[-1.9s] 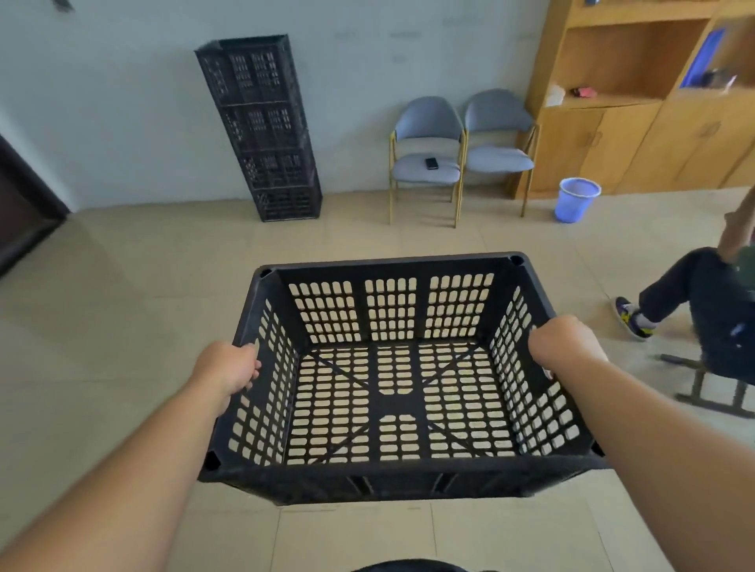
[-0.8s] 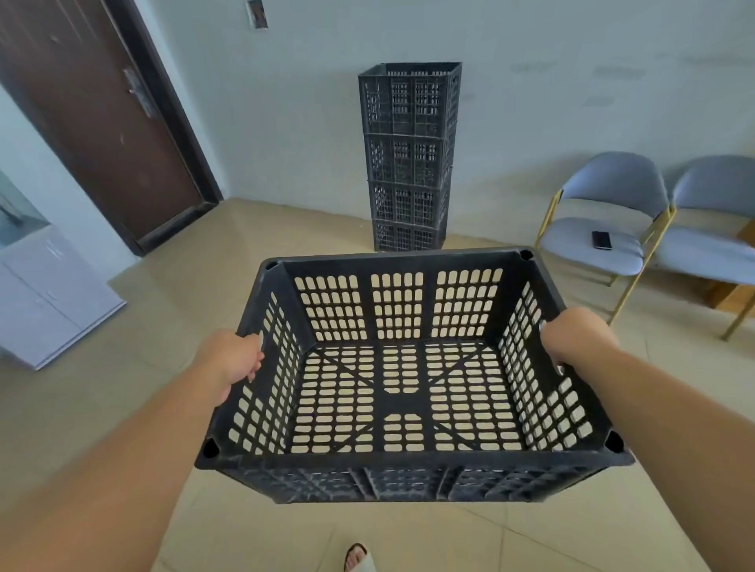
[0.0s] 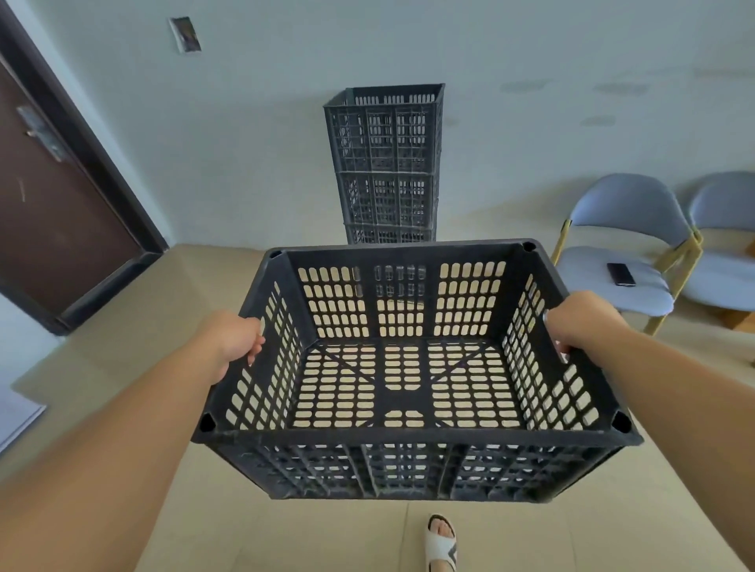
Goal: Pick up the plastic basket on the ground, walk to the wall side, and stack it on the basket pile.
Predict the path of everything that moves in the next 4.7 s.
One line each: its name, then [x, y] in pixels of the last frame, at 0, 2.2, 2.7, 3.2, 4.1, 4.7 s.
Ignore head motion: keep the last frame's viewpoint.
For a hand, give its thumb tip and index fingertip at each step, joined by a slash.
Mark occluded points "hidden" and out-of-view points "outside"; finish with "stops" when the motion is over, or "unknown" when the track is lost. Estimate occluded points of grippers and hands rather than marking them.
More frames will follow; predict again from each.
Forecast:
black plastic basket: [407, 375] [372, 61] [380, 46] [379, 51] [375, 53] [376, 41]
right hand: [554, 322]/[558, 331] outside outside outside/[442, 3] [433, 5]/[437, 18] outside/[437, 13]

